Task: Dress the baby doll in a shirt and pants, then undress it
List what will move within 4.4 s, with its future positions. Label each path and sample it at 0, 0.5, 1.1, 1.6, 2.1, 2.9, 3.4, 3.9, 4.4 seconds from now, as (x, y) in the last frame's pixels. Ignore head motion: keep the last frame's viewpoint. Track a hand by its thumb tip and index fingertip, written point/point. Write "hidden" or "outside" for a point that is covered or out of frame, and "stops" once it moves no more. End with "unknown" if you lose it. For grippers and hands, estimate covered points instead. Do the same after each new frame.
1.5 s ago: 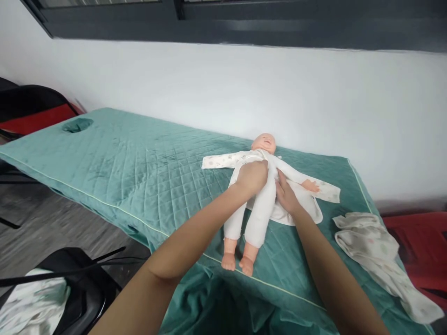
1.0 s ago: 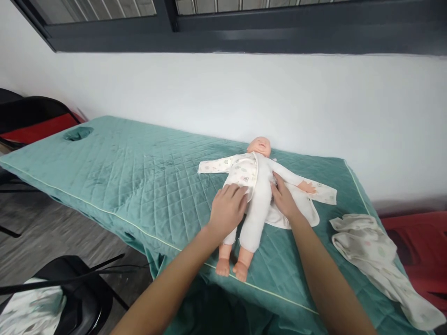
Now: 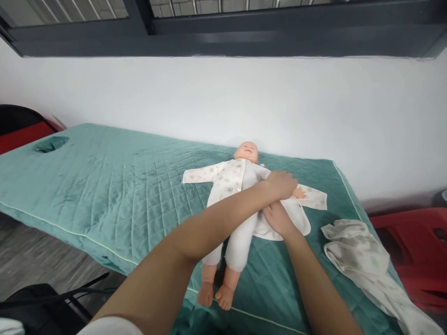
baby doll: (247, 181) (240, 215) (239, 214) (239, 218) (237, 216) (234, 212) stops
white patterned baby shirt: (233, 181) (236, 177) (269, 198) (297, 201) (273, 188) (246, 187) (238, 188) stops
left hand: (288, 187)/(290, 186) (280, 181)/(287, 181) (278, 183)/(285, 182) (282, 189)/(280, 188) unknown
right hand: (259, 199)/(254, 184) (270, 219)/(260, 199) (317, 190)/(323, 198) (334, 185)/(315, 183) (268, 217)/(263, 195) (263, 215)/(256, 206) (254, 211)/(255, 192) (254, 231)/(260, 208) (264, 234)/(265, 224)

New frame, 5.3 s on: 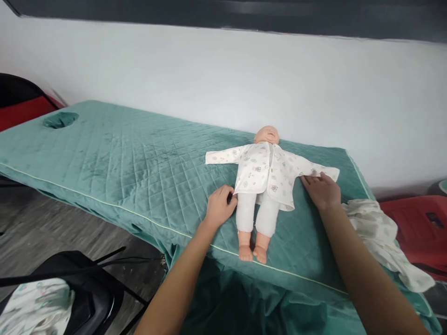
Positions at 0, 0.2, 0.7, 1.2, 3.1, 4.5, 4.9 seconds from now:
white patterned baby shirt: (266, 170) (265, 171) (264, 170) (265, 169) hidden (291, 170) (292, 170)
left hand: (233, 195)/(234, 196) (233, 195)/(234, 195) (233, 194)/(234, 194) (236, 193)/(237, 187) unknown
right hand: (320, 175)/(318, 171) (323, 175)/(324, 168) (332, 179)/(342, 172) (280, 206)/(282, 189) (315, 227)/(319, 219) (288, 194)/(296, 183) (296, 200)/(299, 193)

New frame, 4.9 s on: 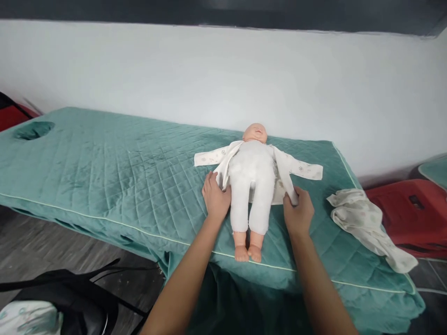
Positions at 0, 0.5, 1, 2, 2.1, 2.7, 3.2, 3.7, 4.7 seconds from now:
baby doll: (252, 174) (252, 174) (252, 174) (252, 174) (252, 174) (251, 172) (253, 169) (254, 162) (256, 164)
white patterned baby shirt: (281, 166) (282, 165) (282, 169) (280, 169) (280, 167) (278, 162) (280, 156) (281, 153) (282, 157)
left hand: (227, 185)/(217, 172) (225, 178)/(224, 179) (225, 180)/(221, 176) (214, 171)/(218, 169) (218, 168)/(223, 166) (232, 169)/(233, 166) (241, 156)/(246, 157) (240, 151)/(246, 154) (198, 148)/(197, 145)
right hand: (287, 195)/(289, 188) (284, 197)/(280, 192) (286, 210)/(282, 205) (289, 178)/(286, 179) (284, 175)/(282, 176) (272, 170)/(271, 169) (275, 159)/(275, 153) (276, 158)/(276, 153) unknown

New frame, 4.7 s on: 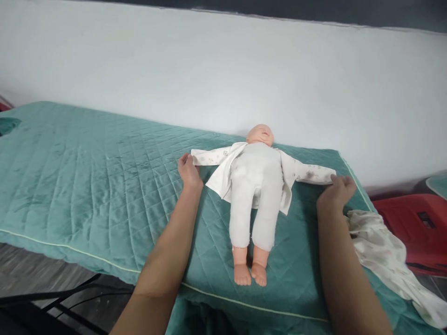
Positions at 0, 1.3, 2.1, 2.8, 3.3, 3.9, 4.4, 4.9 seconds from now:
white patterned baby shirt: (288, 171) (293, 178) (299, 185) stops
white patterned baby pants: (381, 253) (381, 253) (381, 253) (343, 269) (254, 269) hidden hidden outside
left hand: (191, 156)/(189, 153) (216, 187)/(215, 184) (208, 183)/(209, 180) (240, 268)/(243, 251) (209, 291)/(217, 251) unknown

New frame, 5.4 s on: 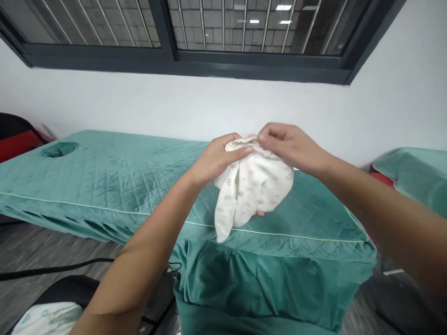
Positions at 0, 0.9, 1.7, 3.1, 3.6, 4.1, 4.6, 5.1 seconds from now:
white patterned baby pants: (250, 183) (246, 204) (260, 212) (258, 202) (259, 191) (266, 196) (261, 189) (252, 183)
left hand: (257, 149)/(248, 152) (252, 185)/(254, 186) (262, 198)/(262, 198) (263, 185)/(263, 180) (260, 170)/(261, 167) (262, 175)/(265, 172) (259, 171)/(264, 167) (254, 168)/(250, 168)
right hand: (253, 144)/(259, 149) (255, 173)/(250, 176) (267, 198)/(267, 197) unknown

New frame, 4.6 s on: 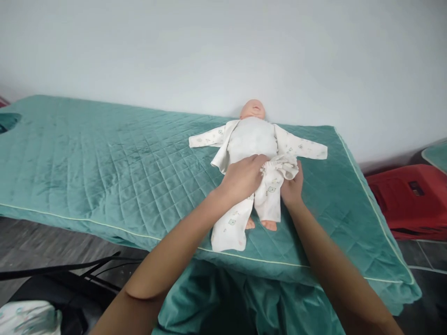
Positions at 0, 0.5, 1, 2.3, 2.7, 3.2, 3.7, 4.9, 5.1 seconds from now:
white patterned baby pants: (260, 197) (245, 192) (244, 191) (242, 192) (244, 190) (247, 201) (258, 212) (253, 219) (248, 214)
left hand: (258, 171)/(267, 163) (249, 168)/(245, 164) (247, 178)/(241, 174) (235, 164)/(239, 163) (240, 173)/(243, 165) (243, 185)/(244, 181) (252, 222)/(251, 217) (233, 222)/(231, 219) (225, 202)/(224, 200)
right hand: (280, 167)/(282, 165) (255, 178)/(257, 160) (248, 158)/(255, 162) (242, 175)/(238, 167) (242, 170)/(241, 165) (244, 183)/(244, 178) (247, 188)/(244, 183) (241, 201)/(244, 195) (242, 198)/(243, 190)

